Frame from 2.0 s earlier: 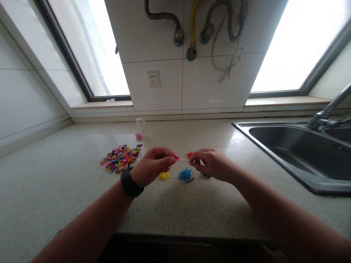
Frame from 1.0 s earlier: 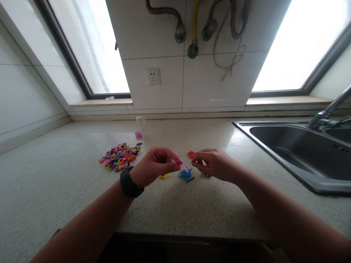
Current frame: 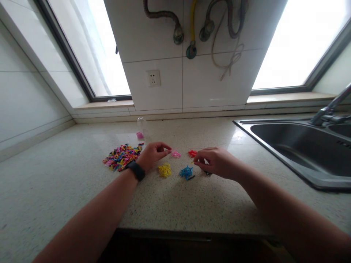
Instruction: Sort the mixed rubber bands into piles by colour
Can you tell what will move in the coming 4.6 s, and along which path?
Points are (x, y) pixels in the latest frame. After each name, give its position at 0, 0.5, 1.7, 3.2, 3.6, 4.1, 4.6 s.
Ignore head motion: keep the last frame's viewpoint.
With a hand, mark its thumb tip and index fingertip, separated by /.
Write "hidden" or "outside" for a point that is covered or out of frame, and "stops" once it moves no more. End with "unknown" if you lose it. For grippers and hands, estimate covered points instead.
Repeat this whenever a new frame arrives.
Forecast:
yellow rubber band: (194, 161) (194, 162) (218, 145) (175, 166) (167, 168) hidden hidden
left hand: (173, 152)/(171, 151) (174, 154)/(174, 154) (168, 150)/(168, 152) (163, 146)/(163, 148) (162, 145)/(162, 147) (161, 145)/(162, 147) (161, 148)/(162, 149)
right hand: (196, 163)/(195, 164) (196, 164)/(195, 164) (215, 150)/(213, 152) (175, 166)/(177, 167) (167, 168)/(168, 167) (197, 137)/(197, 139) (212, 148)/(210, 147)

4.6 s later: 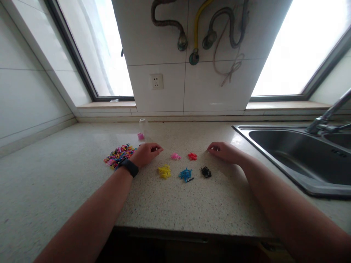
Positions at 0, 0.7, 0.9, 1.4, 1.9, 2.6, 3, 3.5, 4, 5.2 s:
yellow rubber band: hidden hidden hidden hidden hidden hidden hidden hidden (163, 150) (179, 162)
yellow rubber band: hidden hidden hidden hidden hidden hidden hidden hidden (163, 150) (181, 162)
left hand: (162, 150)/(162, 151) (140, 141)/(140, 141) (133, 141)/(134, 141) (134, 148)/(135, 148) (137, 150)/(137, 151) (137, 147)/(137, 148) (138, 146)/(137, 149) (140, 146)/(138, 149) (162, 151)/(161, 152) (179, 165)/(178, 163)
right hand: (211, 151)/(209, 151) (211, 152)/(209, 151) (211, 151)/(208, 151) (211, 151)/(209, 151) (210, 151)/(208, 151) (210, 152)/(209, 151) (211, 152)/(209, 151) (210, 152)/(208, 151) (205, 150)/(203, 150) (181, 163)/(181, 162)

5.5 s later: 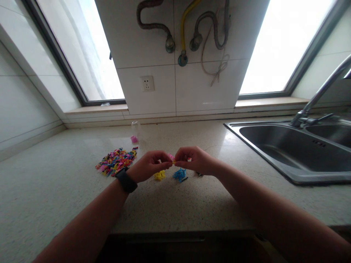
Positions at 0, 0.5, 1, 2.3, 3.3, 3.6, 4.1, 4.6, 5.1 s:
yellow rubber band: (173, 163) (172, 161) (166, 155) stops
yellow rubber band: (174, 162) (176, 160) (185, 148) (186, 147) (185, 148) stops
left hand: (172, 165)/(171, 164) (171, 164)/(170, 164) (165, 155)/(165, 158) (163, 155)/(163, 153) stops
right hand: (174, 166)/(176, 163) (177, 162)/(180, 160) (185, 148)/(186, 148) (185, 151)/(188, 149) (184, 153)/(186, 148) (184, 153)/(187, 149) (184, 153)/(183, 147) (184, 153)/(184, 148) (183, 155)/(187, 151)

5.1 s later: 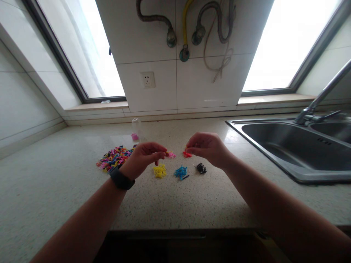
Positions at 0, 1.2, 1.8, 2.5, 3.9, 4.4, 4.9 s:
yellow rubber band: (167, 153) (168, 154) (167, 154) (168, 154) (162, 160) (159, 168) hidden
left hand: (165, 155)/(166, 152) (165, 155)/(166, 153) (165, 156)/(166, 153) (164, 156)/(165, 152) (160, 158)/(162, 158) (158, 168)/(158, 168) (157, 169)/(157, 169)
right hand: (185, 152)/(189, 148) (185, 151)/(188, 148) (185, 151)/(187, 148) (185, 150)/(186, 147) (188, 145)/(187, 147) stops

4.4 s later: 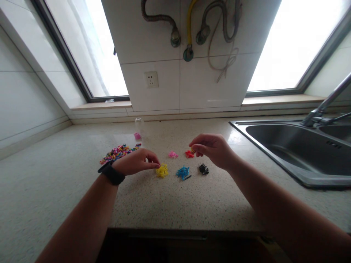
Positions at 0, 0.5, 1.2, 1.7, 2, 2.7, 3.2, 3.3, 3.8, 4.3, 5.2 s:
yellow rubber band: (191, 149) (190, 149) (191, 149) (190, 150) (188, 153) (163, 167) hidden hidden hidden hidden hidden
left hand: (160, 167)/(160, 168) (159, 169)/(159, 169) (158, 162)/(157, 163) (159, 161)/(158, 163) (158, 158)/(157, 159) (155, 156)/(154, 157) (154, 154)/(153, 156) (153, 153)/(153, 155) (138, 137)/(143, 142) (134, 147)/(134, 148) (134, 150)/(134, 150)
right hand: (190, 146)/(189, 147) (190, 147)/(190, 148) (192, 149)/(190, 148) (192, 151)/(187, 148) (188, 151)/(189, 150) (175, 173)/(164, 169) (179, 164)/(169, 164) (182, 160)/(174, 160) (197, 147)/(192, 148) (194, 152)/(190, 153) (193, 154)/(189, 154)

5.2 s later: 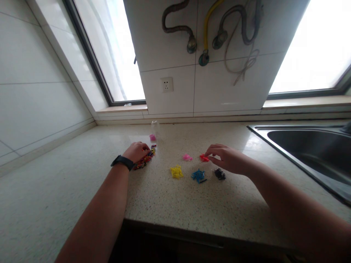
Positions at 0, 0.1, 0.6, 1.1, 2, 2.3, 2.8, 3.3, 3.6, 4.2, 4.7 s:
blue rubber band: hidden hidden hidden hidden (179, 153) (190, 154) stops
pink rubber band: hidden hidden hidden hidden (179, 156) (190, 157) (192, 155) (203, 146) (207, 145) (206, 150) (202, 151)
left hand: (150, 151)/(150, 151) (150, 150)/(149, 151) (150, 148)/(149, 150) (151, 144)/(151, 148) (182, 153)/(180, 154) (193, 155)/(191, 157) (189, 151)/(188, 154) (188, 152)/(189, 151) (188, 153)/(189, 151) (188, 155)/(187, 150) (187, 158)/(186, 149)
right hand: (208, 158)/(204, 158) (209, 158)/(204, 159) (209, 159)/(204, 159) (209, 159)/(204, 159) (197, 164)/(194, 162) (190, 162)/(193, 160) (195, 156)/(196, 158) (204, 148)/(202, 151) (207, 148)/(204, 151) (206, 153)/(207, 153) (206, 154)/(206, 153)

